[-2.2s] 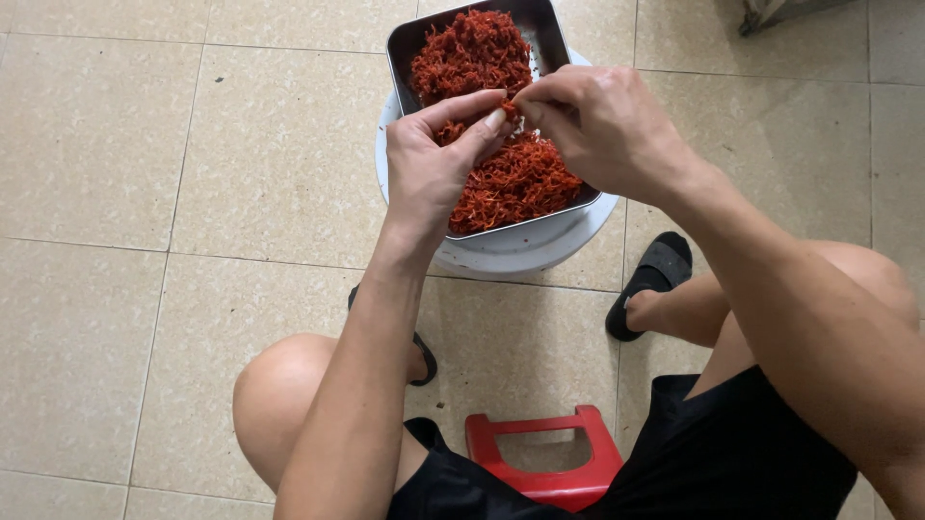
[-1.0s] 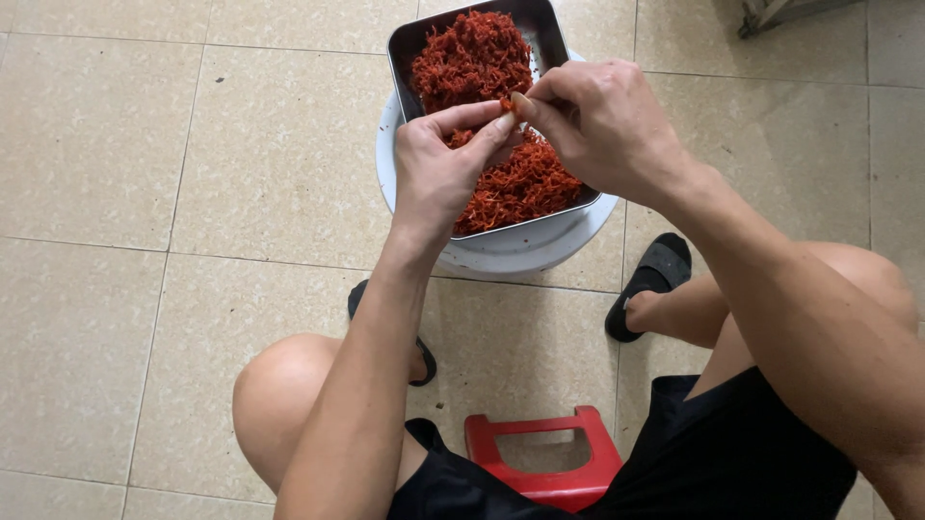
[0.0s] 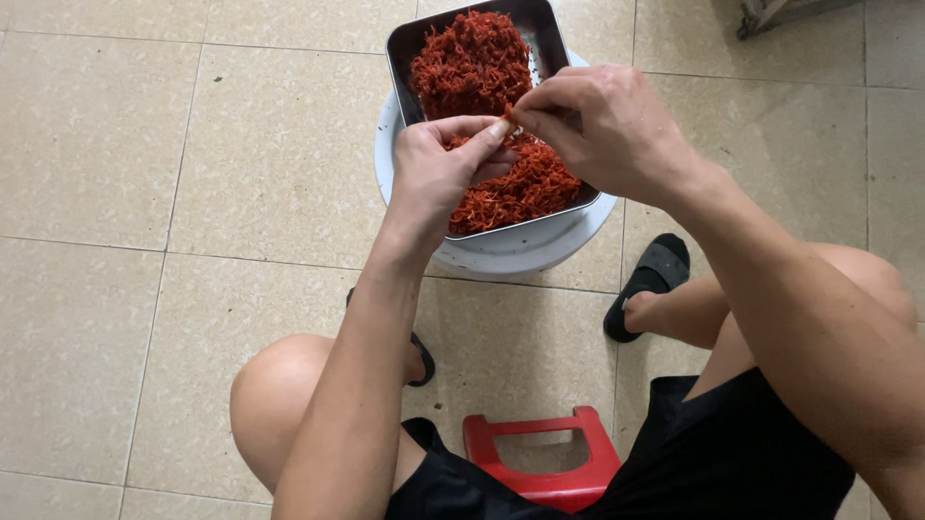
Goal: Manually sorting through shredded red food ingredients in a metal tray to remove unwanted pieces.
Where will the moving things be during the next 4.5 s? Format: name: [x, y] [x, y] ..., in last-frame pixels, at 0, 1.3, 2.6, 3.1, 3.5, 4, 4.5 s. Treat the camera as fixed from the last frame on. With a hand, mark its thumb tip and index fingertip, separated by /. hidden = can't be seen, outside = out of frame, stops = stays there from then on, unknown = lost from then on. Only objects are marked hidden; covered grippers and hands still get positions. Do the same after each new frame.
clump of red shredded food: [509, 118] [488, 120] [508, 121] [513, 114] [511, 115] [485, 122] [519, 113]
left hand: [504, 131]/[506, 126] [480, 120]/[485, 120] [503, 126]/[505, 120] [515, 128]/[515, 118] [514, 133]/[511, 120] [489, 132]/[488, 123] [512, 125]/[509, 117]
right hand: [523, 120]/[518, 114] [541, 105]/[531, 99] [533, 114]/[535, 115] [534, 115]/[528, 115] [530, 117]/[532, 125] [542, 101]/[539, 107] [535, 103]/[544, 120]

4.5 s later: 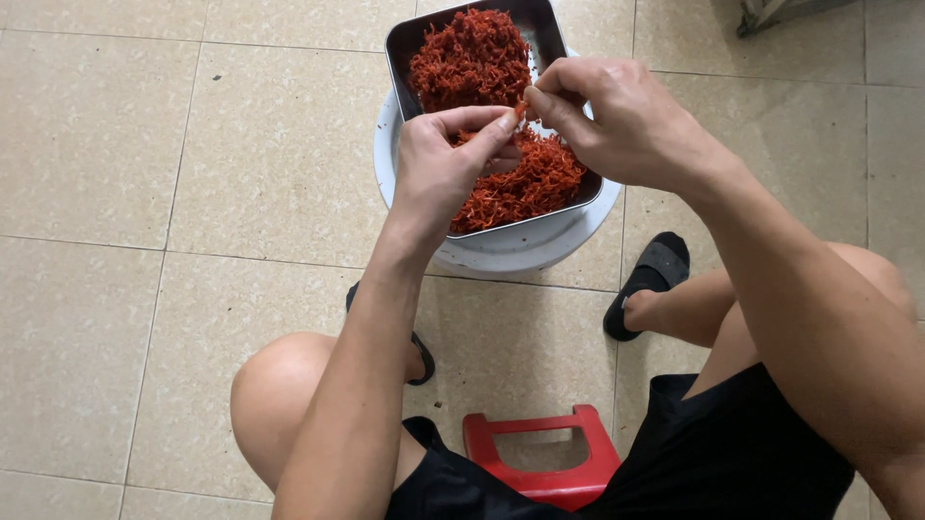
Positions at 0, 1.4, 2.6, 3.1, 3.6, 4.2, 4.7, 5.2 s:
clump of red shredded food: [519, 111] [515, 112] [478, 122] [495, 129] [504, 120] [501, 121] [495, 119] [512, 111]
left hand: [512, 123]/[509, 115] [514, 130]/[512, 120] [478, 124]/[479, 117] [493, 131]/[496, 136] [498, 132]/[497, 107] [498, 127]/[494, 97] [491, 120]/[485, 88] [503, 119]/[493, 71]
right hand: [536, 101]/[544, 118] [529, 122]/[524, 109] [541, 107]/[537, 106] [541, 130]/[521, 117] [533, 126]/[525, 118] [533, 120]/[533, 115] [545, 101]/[538, 97] [526, 128]/[521, 123]

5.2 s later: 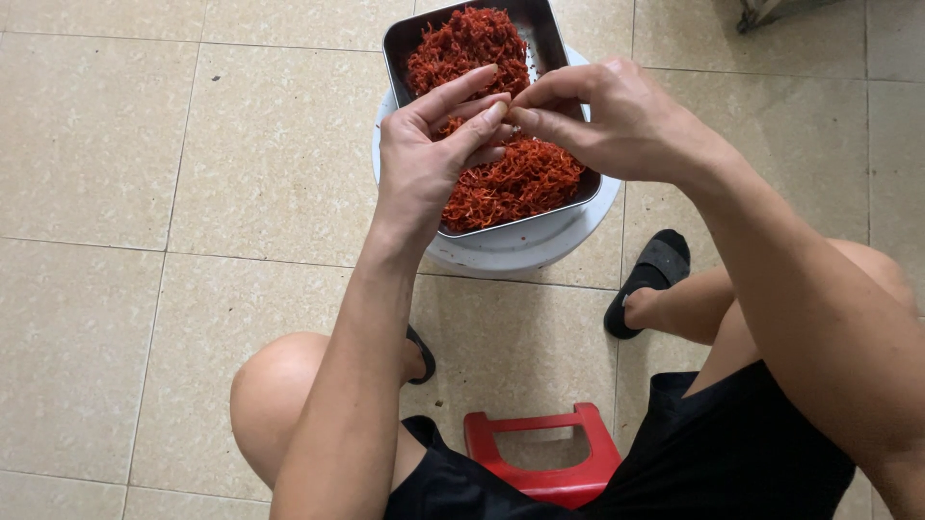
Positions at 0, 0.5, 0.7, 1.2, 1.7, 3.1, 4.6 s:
clump of red shredded food: [509, 108] [488, 101] [509, 103] [515, 107] [505, 104] hidden hidden
left hand: [500, 117]/[489, 68] [477, 103]/[485, 100] [504, 119]/[502, 98] [509, 118]/[514, 108] [504, 116]/[507, 104] [500, 151]/[494, 151] [437, 88]/[465, 119]
right hand: [523, 125]/[517, 120] [533, 114]/[530, 113] [532, 117]/[526, 114] [533, 110]/[528, 111] [524, 114]/[519, 108] [538, 142]/[525, 124] [523, 89]/[531, 96]

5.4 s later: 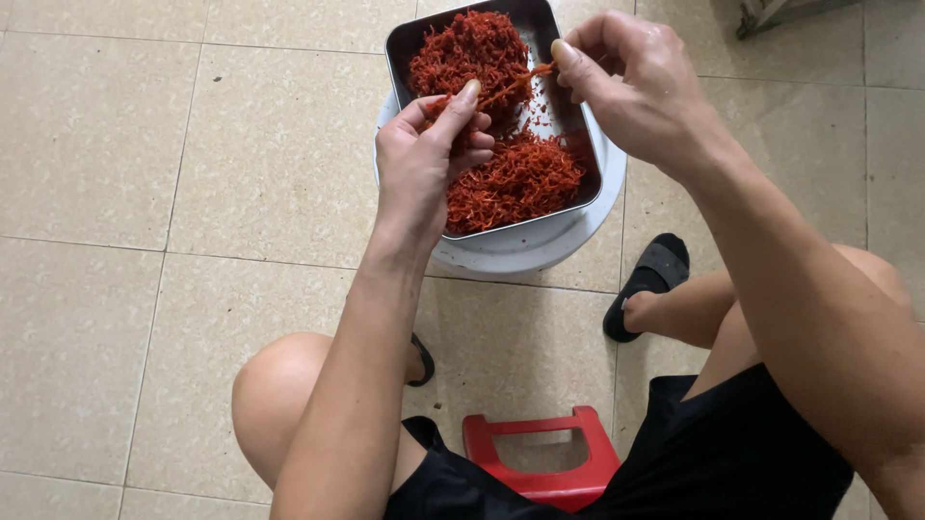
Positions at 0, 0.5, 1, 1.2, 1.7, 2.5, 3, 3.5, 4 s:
clump of red shredded food: [470, 110] [479, 132] [487, 128] [482, 125] [466, 120] [469, 118] [495, 118] [499, 121] [473, 110]
left hand: [471, 94]/[474, 107] [513, 125]/[517, 104] [512, 124]/[520, 113] [502, 119]/[512, 111] [471, 105]/[478, 100] [480, 102]/[485, 93] [504, 115]/[510, 105] [497, 130]/[500, 108] [469, 120]/[467, 111]
right hand: [556, 57]/[559, 68] [537, 86]/[547, 103] [524, 100]/[533, 111] [528, 100]/[540, 109] [541, 82]/[549, 96] [532, 119]/[522, 103] [528, 114]/[524, 116] [529, 118]/[524, 122] [538, 99]/[542, 101]

